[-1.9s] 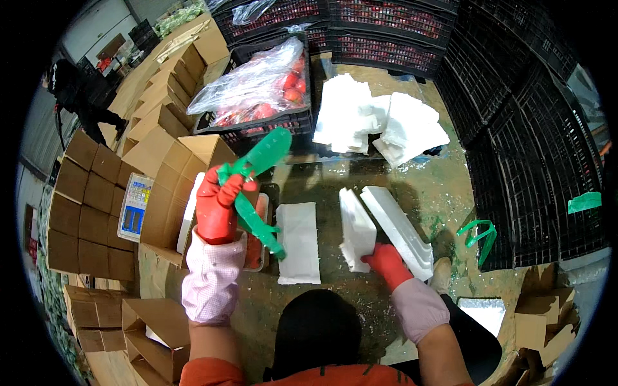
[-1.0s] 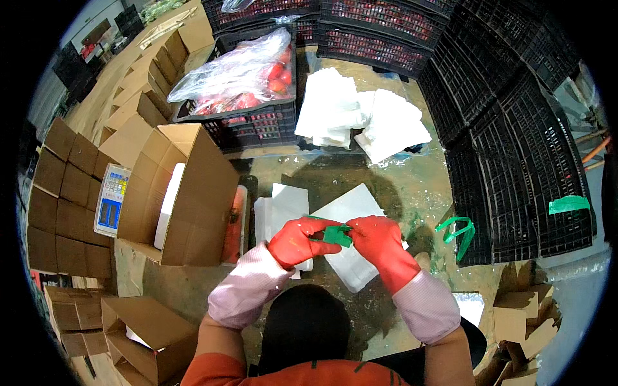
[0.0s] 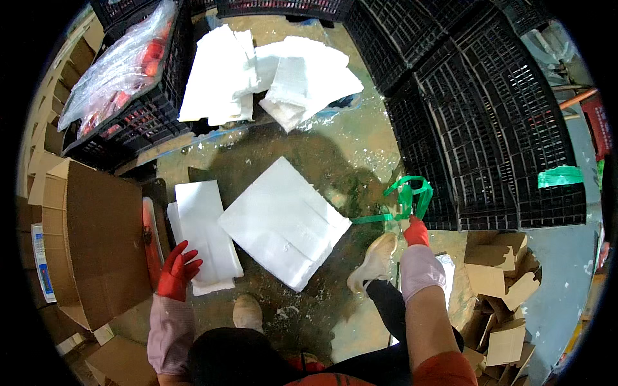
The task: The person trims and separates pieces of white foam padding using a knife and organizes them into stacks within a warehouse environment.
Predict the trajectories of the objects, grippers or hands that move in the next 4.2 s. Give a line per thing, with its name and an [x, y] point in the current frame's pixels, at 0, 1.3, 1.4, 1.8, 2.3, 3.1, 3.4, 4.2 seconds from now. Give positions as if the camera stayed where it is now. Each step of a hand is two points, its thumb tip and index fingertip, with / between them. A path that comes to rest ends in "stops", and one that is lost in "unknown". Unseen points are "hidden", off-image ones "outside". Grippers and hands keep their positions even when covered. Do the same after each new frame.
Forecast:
narrow white foam piece: [208, 232] [208, 232] [208, 232] [208, 232] [183, 220] [198, 232] [180, 146] hidden
flat white foam strip: [178, 232] [178, 232] [178, 232] hidden hidden [188, 249] [152, 188] hidden
scored white foam sheet: [285, 223] [271, 238] [293, 228] [215, 232] [218, 237] [242, 234] [259, 146] [204, 48]
white foam edge piece: hidden hidden hidden [335, 194] [242, 210] [261, 214] [278, 111] hidden
left hand: [181, 253]/[187, 243] [249, 243]/[256, 240] [255, 234]/[266, 234] [207, 234]/[210, 230] [209, 241]/[192, 242] [221, 257]/[217, 250] [195, 174]/[195, 156] [203, 212]/[186, 193]
right hand: [413, 226]/[414, 219] [326, 235]/[331, 241] [341, 232]/[332, 242] [341, 212]/[353, 222] [254, 236]/[265, 229] [269, 248]/[273, 243] [298, 162]/[303, 150] [354, 105]/[361, 86]

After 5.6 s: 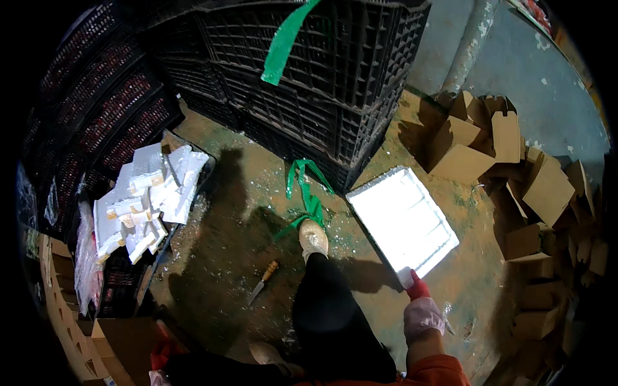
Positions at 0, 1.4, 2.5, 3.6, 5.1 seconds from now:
white foam box lid: [403, 224] [242, 251] [227, 291] stops
wooden-handled knife: [263, 283] [263, 283] [293, 235] [220, 263] [272, 285]
left hand: [162, 348]/[161, 339] [175, 320]/[133, 278] [215, 341]/[213, 337] [260, 314]/[239, 289] [256, 310]/[235, 291]
right hand: [409, 274]/[408, 270] [332, 241]/[299, 214] [299, 247]/[301, 243] [217, 263]/[224, 271] [279, 298]/[278, 292]

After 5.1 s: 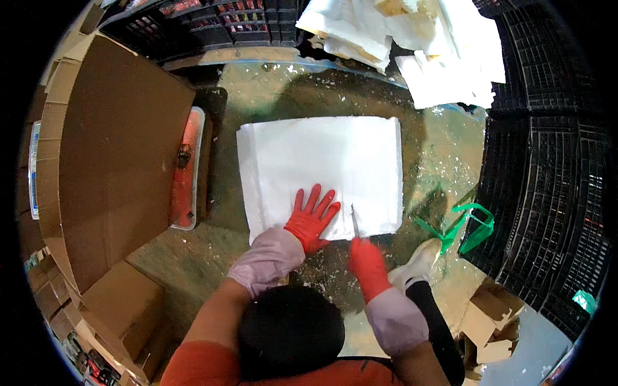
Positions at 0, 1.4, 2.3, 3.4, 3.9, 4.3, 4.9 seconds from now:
white foam box lid: [321, 178] [321, 178] [323, 171] [323, 193] [331, 177] [256, 124] [245, 134]
thick white foam strip: hidden hidden hidden hidden hidden [337, 225] [443, 210]
wooden-handled knife: [357, 232] [299, 199] [371, 247] stops
left hand: [328, 242]/[339, 204] [282, 235]/[286, 213] [269, 207]/[240, 187] [264, 203]/[247, 194] [276, 193]/[279, 198] [250, 248]/[259, 243] [226, 182]/[256, 177]
right hand: [352, 254]/[357, 247] [301, 221]/[307, 216] [396, 196]/[416, 188] [395, 224]/[388, 223] [396, 215]/[387, 210] [349, 251]/[353, 248] [450, 241]/[448, 241]

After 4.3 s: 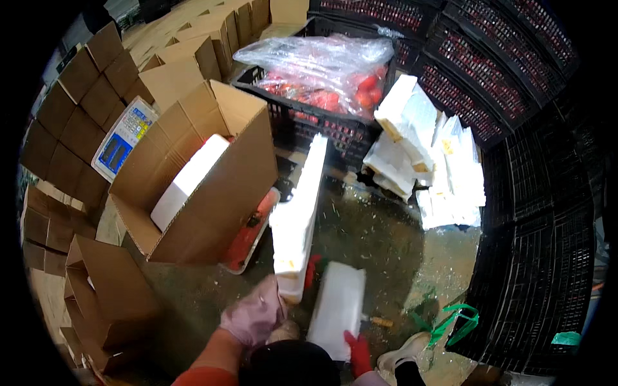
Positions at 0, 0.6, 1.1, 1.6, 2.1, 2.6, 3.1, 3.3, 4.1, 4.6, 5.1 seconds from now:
white foam box lid: [299, 217] [291, 221] [320, 266] [337, 294] stops
thick white foam strip: [338, 309] [426, 301] [450, 283] [428, 300] [517, 294] [483, 280] [439, 233] [472, 253] [329, 212] [343, 242] [310, 216]
short green tape scrap: hidden hidden [425, 240] [410, 225] [352, 262] [402, 261] [410, 279] [413, 287] [461, 315] hidden hidden
small green tape scrap: hidden hidden hidden hidden [540, 249] [512, 233] [466, 273] [440, 290] [424, 308] [424, 308] [447, 322]
left hand: [274, 304]/[279, 303] [272, 249]/[292, 254] [309, 255]/[295, 229] [401, 236]/[397, 230] [340, 271]/[338, 264] [394, 279]/[401, 257] [414, 302]/[421, 277] [397, 305]/[419, 263] [310, 246]/[314, 229] [313, 272]/[324, 270] [285, 252]/[297, 238]
right hand: [346, 328]/[348, 329] [431, 323]/[430, 327] [451, 320]/[429, 314] [432, 331]/[392, 338] [488, 310]/[482, 293] [468, 310]/[445, 293] [445, 285]/[422, 267] [465, 279]/[446, 262] [467, 320]/[468, 311] [401, 322]/[406, 291] [441, 318]/[438, 320]

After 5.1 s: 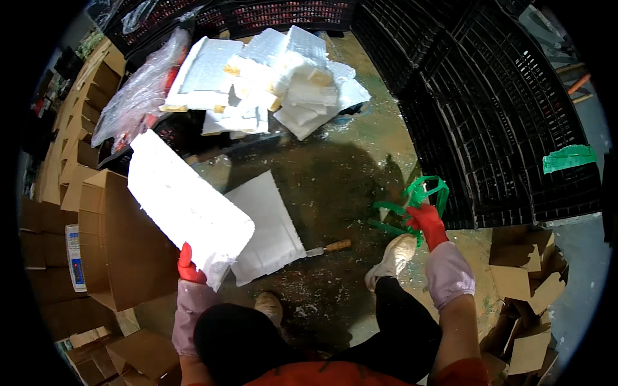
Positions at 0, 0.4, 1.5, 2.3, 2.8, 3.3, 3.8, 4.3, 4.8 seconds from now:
white foam box lid: [266, 230] [266, 230] [266, 230] [255, 230] [268, 237] [272, 246] [289, 206] [258, 217] [258, 217]
thick white foam strip: [188, 206] [207, 206] [198, 215] [235, 243] [241, 239] [196, 237] [246, 230] [237, 240] [241, 236]
wooden-handled knife: [327, 248] [327, 248] [327, 248] [327, 248] [327, 248] [327, 248] [328, 249] [329, 250] [367, 223]
small green tape scrap: [406, 212] [427, 244] [409, 278] hidden hidden hidden hidden hidden hidden
left hand: [183, 246]/[197, 227] [198, 246]/[207, 230] [200, 253]/[211, 243] [229, 264]/[222, 260] [233, 265]/[232, 261] [225, 308]/[223, 300] [246, 248]/[240, 242] [238, 260]/[236, 254] [239, 255]/[234, 246]
right hand: [406, 207]/[408, 211] [419, 250]/[416, 253] [456, 293]/[455, 299] [279, 237]/[291, 230] [307, 231]/[311, 245] [303, 248]/[296, 253] [320, 206]/[314, 213] [319, 246]/[319, 240] [357, 222]/[355, 221]

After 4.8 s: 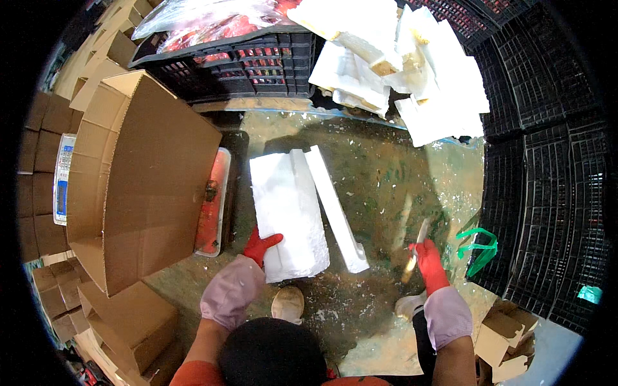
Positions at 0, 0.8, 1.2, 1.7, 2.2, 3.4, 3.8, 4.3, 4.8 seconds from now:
white foam box lid: [337, 210] [345, 198] [419, 210] [487, 257] [401, 114] [451, 76] [418, 54] stops
thick white foam strip: [288, 216] [312, 212] [365, 215] [319, 357] hidden hidden outside outside hidden
wooden-handled knife: [416, 249] hidden hidden [567, 328] hidden [565, 113] [574, 214] hidden hidden
left hand: [280, 238]/[272, 222] [318, 238]/[288, 223] [372, 256]/[333, 232] outside/[340, 381] unknown
right hand: [409, 245]/[407, 242] [334, 221]/[356, 200] [416, 222]/[413, 208] [563, 289]/[517, 263] unknown

